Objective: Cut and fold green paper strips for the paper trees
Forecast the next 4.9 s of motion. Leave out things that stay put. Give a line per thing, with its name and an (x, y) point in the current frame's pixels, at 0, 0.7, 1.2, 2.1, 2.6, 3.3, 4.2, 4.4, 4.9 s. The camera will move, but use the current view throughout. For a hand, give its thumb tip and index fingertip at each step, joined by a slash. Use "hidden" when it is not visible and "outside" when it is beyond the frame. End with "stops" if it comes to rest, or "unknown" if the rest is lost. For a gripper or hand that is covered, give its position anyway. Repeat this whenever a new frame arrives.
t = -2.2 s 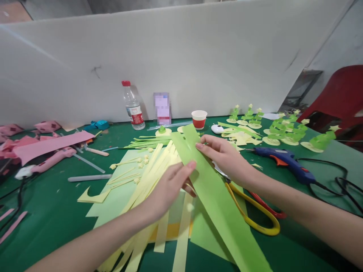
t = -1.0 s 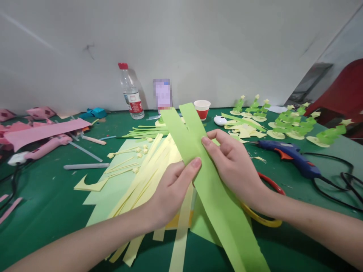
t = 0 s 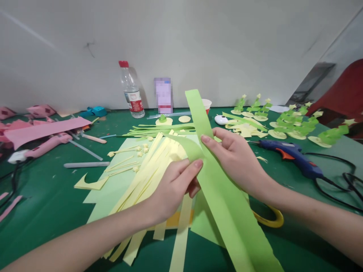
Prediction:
green paper strip: (221, 178) (212, 155) (206, 155) (210, 160) (203, 156) (209, 153) (209, 146) (200, 146) (205, 128)
green paper strip: (205, 178) (183, 160) (183, 149) (191, 149) (180, 139) (191, 142) (184, 141) (180, 138) (187, 140)
left hand: (203, 162)/(197, 187) (202, 160)/(198, 191) (201, 156)/(193, 180) (190, 152)/(185, 168) (189, 144)/(183, 162) (196, 155)/(187, 176) (190, 157)/(191, 176) (187, 150)/(189, 167) (198, 161)/(195, 182)
right hand: (198, 137)/(202, 148) (197, 137)/(201, 151) (189, 148)/(210, 158) (202, 139)/(205, 153) (194, 144)/(205, 160) (200, 137)/(215, 155) (202, 141)/(217, 159) (202, 134)/(206, 151) (201, 137)/(206, 150)

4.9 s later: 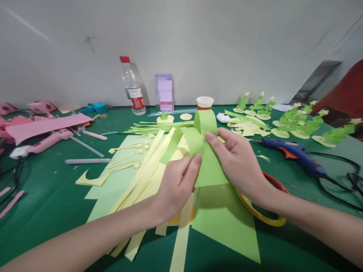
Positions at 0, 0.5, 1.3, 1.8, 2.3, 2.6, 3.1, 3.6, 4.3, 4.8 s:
green paper strip: (208, 125) (210, 117) (240, 100) (187, 177) (177, 169) (181, 190) (181, 193) (184, 186) (190, 178) (189, 183)
green paper strip: (190, 136) (192, 126) (195, 164) (173, 176) stops
left hand: (201, 159)/(197, 180) (204, 151)/(197, 171) (161, 197)/(131, 205) (193, 127)/(197, 141) (197, 152)/(201, 158) (205, 151)/(210, 163) (208, 142)/(222, 141) (259, 133)/(268, 133) unknown
right hand: (204, 134)/(208, 148) (208, 118)/(204, 127) (240, 101)/(239, 105) (166, 209)/(171, 198) (209, 116)/(209, 125) (209, 137)/(211, 135) (223, 140)/(220, 149) (236, 130)/(235, 136) (251, 127)/(248, 137) (257, 113)/(255, 137)

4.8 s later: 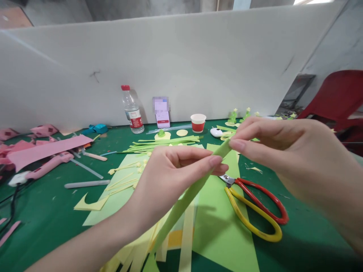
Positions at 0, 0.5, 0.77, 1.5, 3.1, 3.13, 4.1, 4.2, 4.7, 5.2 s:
green paper strip: (181, 206) (176, 212) (177, 214) (182, 214) (225, 209) (229, 208) (220, 190) (212, 184) (225, 198) (234, 218)
left hand: (223, 159)/(232, 165) (225, 168)/(231, 179) (228, 186)/(232, 200) (229, 193)/(229, 208) (230, 218)/(234, 197) (230, 221)/(233, 200) (214, 192)/(213, 215) (212, 188)/(210, 205) (220, 201)/(223, 222) (231, 210)/(234, 239)
right hand: (230, 145)/(231, 164) (216, 166)/(219, 174) (224, 179)/(232, 192) (239, 182)/(252, 187) (272, 220)/(259, 228) (271, 224)/(258, 229) unknown

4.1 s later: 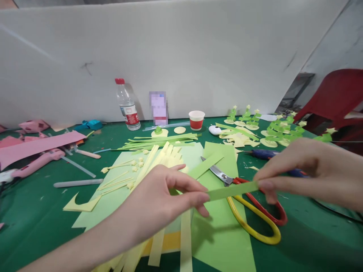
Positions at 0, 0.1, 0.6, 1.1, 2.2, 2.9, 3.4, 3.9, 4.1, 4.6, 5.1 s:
green paper strip: (218, 193) (211, 186) (224, 201) (233, 224) (219, 200) (214, 193) (211, 197) (221, 202) (227, 203) (231, 207) (221, 206)
left hand: (212, 196)/(211, 221) (210, 191)/(208, 210) (218, 205)/(221, 227) (230, 216)/(234, 248) (211, 200)/(218, 210) (198, 196)/(209, 196) (219, 200)/(226, 174) (223, 208)/(224, 191) (222, 205)/(227, 200) (227, 204)/(225, 228) (235, 223)/(230, 203)

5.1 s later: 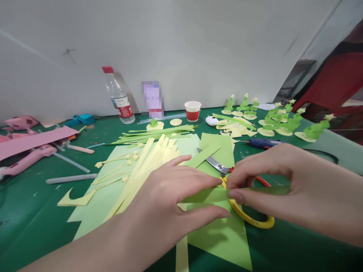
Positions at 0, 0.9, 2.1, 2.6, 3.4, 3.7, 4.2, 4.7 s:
green paper strip: (214, 196) (225, 201) (229, 209) (228, 210) (224, 210) (222, 201) (221, 201) (227, 205)
left hand: (228, 211)/(224, 192) (227, 203)/(239, 235) (230, 210)/(242, 241) (228, 212)/(240, 240) (221, 211)/(222, 247) (221, 201)/(217, 215) (228, 215)/(223, 233) (226, 212)/(228, 243)
right hand: (232, 188)/(236, 214) (230, 198)/(231, 222) (231, 208)/(245, 230) (245, 203)/(264, 221) (243, 205)/(251, 218) (235, 195)/(245, 204) (235, 198)/(245, 205) (244, 201)/(260, 203)

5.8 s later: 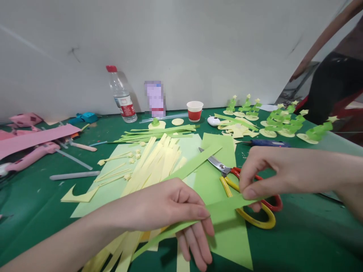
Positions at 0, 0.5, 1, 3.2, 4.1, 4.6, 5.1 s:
green paper strip: (227, 206) (231, 196) (223, 215) (216, 191) (215, 194) (216, 184) (216, 181)
left hand: (222, 209)/(217, 246) (208, 211)/(204, 248) (202, 220)/(197, 264) (191, 228)/(193, 224) (195, 196)/(191, 234) (182, 187)/(177, 219) unknown
right hand: (243, 206)/(253, 222) (247, 189)/(254, 198) (227, 211)/(248, 227) (225, 186)/(217, 196) (225, 195)/(222, 202) (233, 186)/(238, 198) (239, 184)/(247, 193)

